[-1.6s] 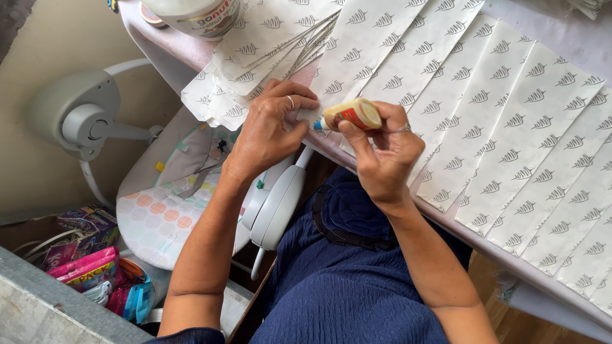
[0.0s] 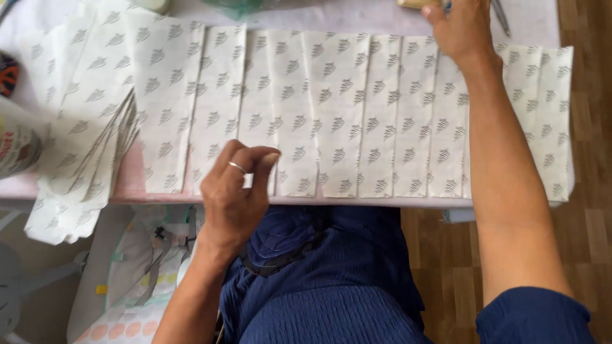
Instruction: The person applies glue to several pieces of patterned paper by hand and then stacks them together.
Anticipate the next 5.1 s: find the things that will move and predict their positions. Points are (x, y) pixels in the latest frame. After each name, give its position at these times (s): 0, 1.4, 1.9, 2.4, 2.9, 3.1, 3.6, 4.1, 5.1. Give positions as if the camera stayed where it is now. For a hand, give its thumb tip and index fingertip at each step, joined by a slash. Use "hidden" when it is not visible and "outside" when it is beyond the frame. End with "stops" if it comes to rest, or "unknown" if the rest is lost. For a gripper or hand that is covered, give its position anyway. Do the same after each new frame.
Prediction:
leaf-patterned paper bag: (556, 122) outside outside (597, 131) (590, 130) (585, 130) stops
leaf-patterned paper bag: (523, 100) (523, 100) (523, 100) (523, 100) (523, 100) (523, 100) (523, 100) (540, 120) (548, 122)
left hand: (270, 153)/(272, 154) (548, 199)/(548, 192) (560, 194)/(549, 193) (536, 192)/(537, 186) (552, 197)/(548, 183) (538, 194)/(544, 181) (539, 194)/(554, 182) (527, 201)/(530, 193) (519, 193)/(507, 198)
right hand: (428, 9)/outside (590, 199)/(591, 195) (593, 190)/(590, 193) (570, 185)/(593, 180) (580, 183)/(593, 180) (582, 183)/(595, 179) (598, 181)/(599, 177) (540, 200)/(548, 186) (547, 195)/(555, 200)

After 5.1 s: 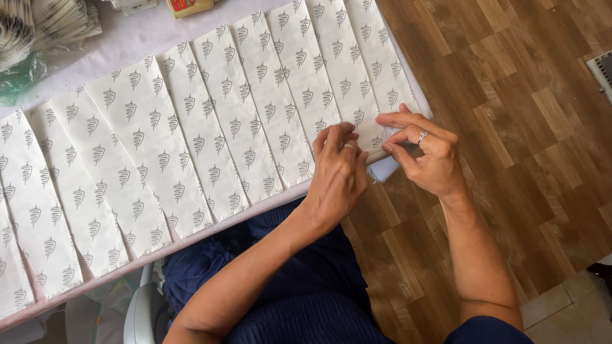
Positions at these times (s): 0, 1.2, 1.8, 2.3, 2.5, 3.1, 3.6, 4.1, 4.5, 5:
left hand: (360, 150)/(357, 158) (359, 153)/(358, 144) (320, 172)/(321, 164) (330, 176)/(325, 168) (328, 173)/(324, 171) (326, 167)/(322, 177) (325, 168)/(326, 169) (331, 165)/(324, 172) (324, 169)/(320, 158) (325, 167)/(320, 150)
right hand: (377, 143)/(387, 145) (366, 135)/(377, 133) (357, 144)/(353, 137) (343, 168)/(338, 157) (346, 166)/(344, 160) (340, 158)/(347, 162) (342, 157)/(346, 162) (340, 157)/(347, 160) (339, 153)/(344, 150) (340, 154)/(344, 150)

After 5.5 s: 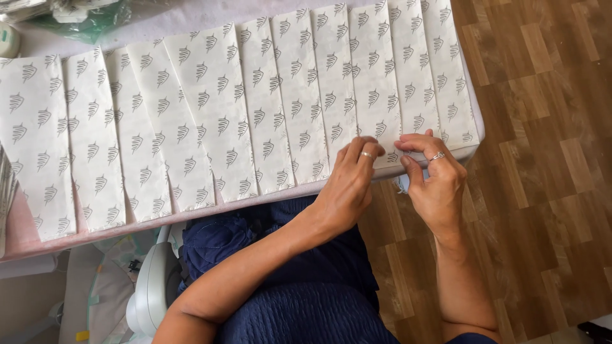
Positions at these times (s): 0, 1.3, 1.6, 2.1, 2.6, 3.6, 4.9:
left hand: (364, 169)/(382, 157) (344, 179)/(338, 180) (342, 176)/(335, 182) (340, 174)/(336, 180) (335, 177)/(335, 169) (350, 169)/(340, 162) (305, 189)/(300, 187)
right hand: (400, 151)/(402, 147) (363, 174)/(364, 173) (364, 172)/(364, 171) (358, 167)/(365, 170) (356, 158)/(360, 155) (350, 160)/(357, 157) (319, 187)/(318, 178)

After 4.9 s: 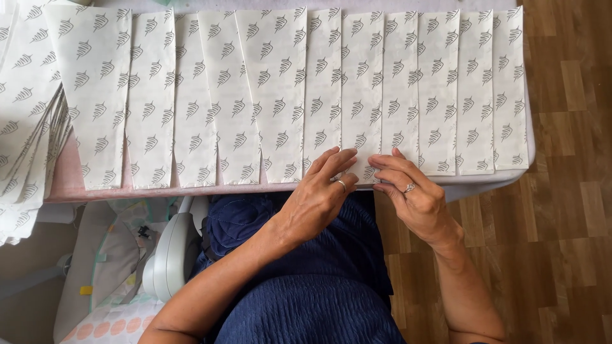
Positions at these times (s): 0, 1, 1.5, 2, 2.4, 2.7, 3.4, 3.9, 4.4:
left hand: (356, 183)/(353, 180) (348, 177)/(349, 172) (354, 178)/(353, 168) (338, 184)/(349, 176) (308, 186)/(306, 177) (311, 185)/(305, 184) (309, 181)/(300, 178) (318, 174)/(309, 167) (291, 184)/(305, 175)
right hand: (371, 183)/(373, 175) (371, 166)/(375, 163) (373, 167)/(374, 166) (376, 165)/(371, 164) (325, 186)/(324, 176) (331, 184)/(331, 180) (314, 173)/(329, 166) (324, 172)/(329, 170) (326, 168)/(326, 168)

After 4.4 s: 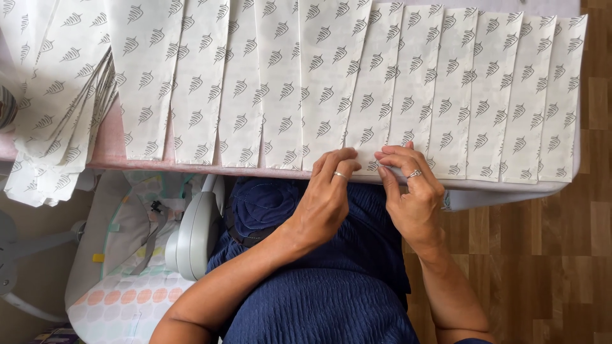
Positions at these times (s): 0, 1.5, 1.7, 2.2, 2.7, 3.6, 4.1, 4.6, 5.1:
left hand: (340, 174)/(357, 167) (315, 167)/(306, 171) (313, 168)/(307, 164) (328, 163)/(313, 148) (307, 162)/(312, 151) (271, 204)/(273, 201) (264, 212)/(260, 192) (253, 209)/(254, 203) (248, 209)/(245, 211)
right hand: (379, 162)/(380, 161) (333, 163)/(342, 166) (327, 162)/(339, 156) (335, 160)/(338, 158) (336, 161)/(339, 158) (307, 210)/(297, 211) (264, 208)/(270, 203) (272, 203)/(277, 198) (278, 196)/(279, 193)

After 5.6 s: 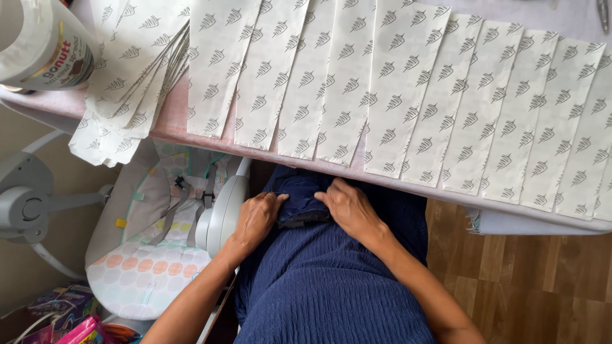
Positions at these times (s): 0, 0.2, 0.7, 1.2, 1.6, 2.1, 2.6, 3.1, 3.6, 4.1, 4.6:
left hand: (285, 196)/(273, 207) (306, 197)/(287, 208) (377, 167)/(367, 146) (369, 165)/(367, 154) (364, 164)/(373, 158) (331, 180)/(332, 175) (330, 167)/(335, 154) (330, 161)/(325, 160) (329, 159)/(324, 152) (327, 152)/(324, 144) (342, 160)/(326, 148)
right hand: (319, 195)/(333, 203) (346, 224)/(342, 223) (393, 164)/(398, 161) (394, 162)/(398, 161) (395, 163)/(398, 161) (379, 163)/(376, 157) (349, 172)/(351, 159) (354, 164)/(356, 169) (343, 157)/(357, 156) (352, 159)/(356, 157) (350, 159)/(355, 154)

